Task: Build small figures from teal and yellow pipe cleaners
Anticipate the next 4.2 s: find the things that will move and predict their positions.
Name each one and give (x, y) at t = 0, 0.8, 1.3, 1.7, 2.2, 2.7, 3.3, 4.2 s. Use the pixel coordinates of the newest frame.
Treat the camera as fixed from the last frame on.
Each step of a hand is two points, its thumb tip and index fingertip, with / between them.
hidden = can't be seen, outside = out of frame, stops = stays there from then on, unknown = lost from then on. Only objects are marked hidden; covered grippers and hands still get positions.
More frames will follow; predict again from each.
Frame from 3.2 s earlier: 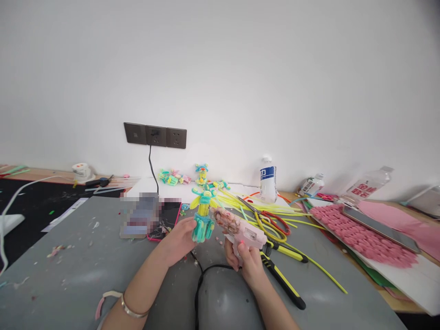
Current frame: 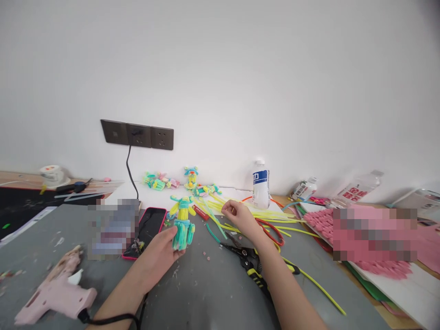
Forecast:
left hand: (178, 226)/(184, 228) (179, 227)/(185, 229) (179, 226)/(185, 228) (176, 227)/(183, 233) (167, 224)/(178, 224) (171, 224)/(178, 228) stops
right hand: (223, 211)/(223, 214) (225, 214)/(224, 217) (225, 215)/(225, 218) (207, 201)/(208, 208) (181, 201)/(183, 207) (184, 204)/(186, 210) (185, 206)/(186, 213) (185, 207)/(198, 208)

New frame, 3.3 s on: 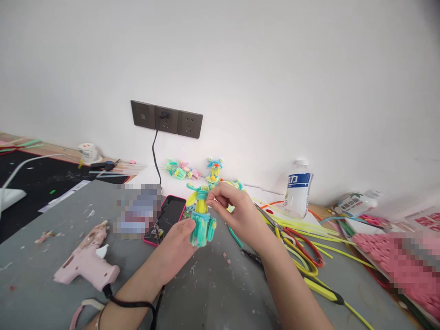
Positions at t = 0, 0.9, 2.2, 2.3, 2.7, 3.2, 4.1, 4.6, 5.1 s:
teal and yellow pipe cleaner figure: (201, 216) (202, 216) (205, 217) (205, 217) (206, 218) (210, 225) stops
left hand: (196, 219)/(202, 224) (196, 220)/(203, 223) (202, 221)/(207, 226) (202, 221)/(208, 224) (201, 222)/(209, 228) (207, 231)/(216, 233) stops
right hand: (211, 200)/(211, 208) (211, 201)/(227, 205) (230, 255)/(229, 259) (230, 255)/(230, 260) (232, 246)/(232, 253) (224, 215)/(223, 223) (226, 210)/(227, 215) (239, 229)/(240, 235) (234, 260)/(232, 265)

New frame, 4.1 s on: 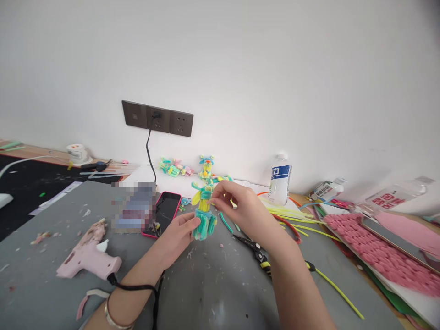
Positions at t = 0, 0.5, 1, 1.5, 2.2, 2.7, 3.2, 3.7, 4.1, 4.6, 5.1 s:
teal and yellow pipe cleaner figure: (203, 212) (205, 212) (205, 213) (205, 212) (205, 214) (203, 214) (204, 213) (203, 212) (203, 212) (207, 214) (216, 220)
left hand: (202, 217)/(209, 221) (202, 217)/(209, 219) (202, 218)/(210, 221) (203, 217)/(209, 222) (202, 219)/(211, 222) (202, 218)/(211, 220) (202, 217)/(212, 219) (201, 216)/(210, 221) (205, 221)/(206, 216) (210, 229)/(209, 214) (213, 233)/(218, 221)
right hand: (218, 199)/(218, 203) (229, 216)/(230, 221) (226, 245)/(225, 249) (225, 235)/(223, 240) (216, 207)/(215, 214) (213, 208)/(213, 213) (212, 206)/(221, 208) (233, 202)/(239, 212) (207, 236)/(211, 218) (206, 237)/(211, 221) (208, 240)/(213, 221)

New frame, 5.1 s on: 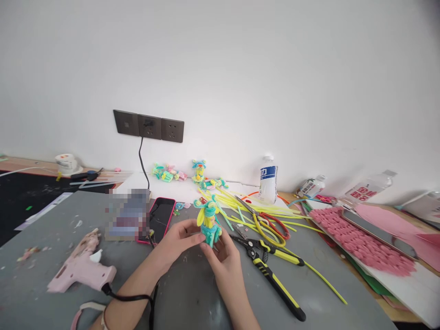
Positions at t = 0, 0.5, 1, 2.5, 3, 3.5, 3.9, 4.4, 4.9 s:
teal and yellow pipe cleaner figure: (209, 222) (209, 221) (208, 221) (204, 224) (203, 230) stops
black and yellow pliers: (266, 259) (266, 259) (266, 259) (270, 266) (254, 262) (235, 258) (235, 258) (238, 261) (240, 263)
left hand: (207, 234)/(211, 223) (201, 222)/(199, 224) (202, 235)/(203, 218) (194, 233)/(197, 222) (195, 240)/(195, 231) stops
right hand: (203, 241)/(207, 223) (202, 239)/(202, 227) (196, 245)/(196, 233) (268, 280)/(270, 289) unknown

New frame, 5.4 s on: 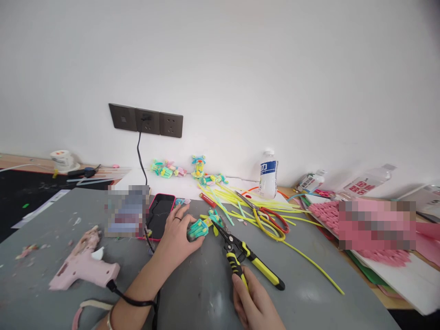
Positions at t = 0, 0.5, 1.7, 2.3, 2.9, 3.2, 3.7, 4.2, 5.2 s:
teal and yellow pipe cleaner figure: (203, 225) (203, 225) (202, 209) (205, 210) (208, 221) stops
black and yellow pliers: (242, 258) (241, 256) (260, 242) (261, 243) (266, 242) (253, 244) (249, 245) stops
left hand: (197, 235)/(195, 227) (197, 235)/(196, 227) (195, 221)/(193, 209) (195, 221)/(196, 208) (200, 232)/(200, 221) (198, 235)/(200, 224) (198, 233)/(201, 221) stops
right hand: (232, 272)/(234, 287) (229, 271)/(234, 286) (254, 250)/(259, 257) (256, 254)/(259, 254) (264, 260)/(265, 257) (253, 261)/(252, 257) (249, 261)/(248, 259) (251, 263)/(250, 259) (247, 266)/(246, 261)

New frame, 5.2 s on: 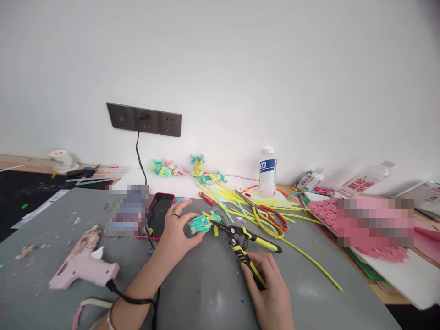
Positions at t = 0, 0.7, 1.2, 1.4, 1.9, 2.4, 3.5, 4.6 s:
teal and yellow pipe cleaner figure: (206, 222) (206, 221) (206, 220) (206, 220) (202, 211) (199, 209) (201, 208) (222, 207)
black and yellow pliers: (246, 245) (248, 245) (248, 245) (248, 244) (255, 236) stops
left hand: (198, 230)/(200, 219) (199, 229)/(201, 218) (197, 227)/(202, 217) (197, 226)/(201, 216) (192, 220)/(192, 208) (191, 219)/(189, 207) (194, 217)/(195, 208) (185, 210)/(183, 206)
right hand: (246, 264)/(245, 259) (248, 263)/(247, 259) (247, 264)/(246, 259) (248, 264)/(248, 259) (252, 245)/(253, 244) (197, 243)/(200, 222) (192, 215)/(194, 205) (219, 221)/(223, 214)

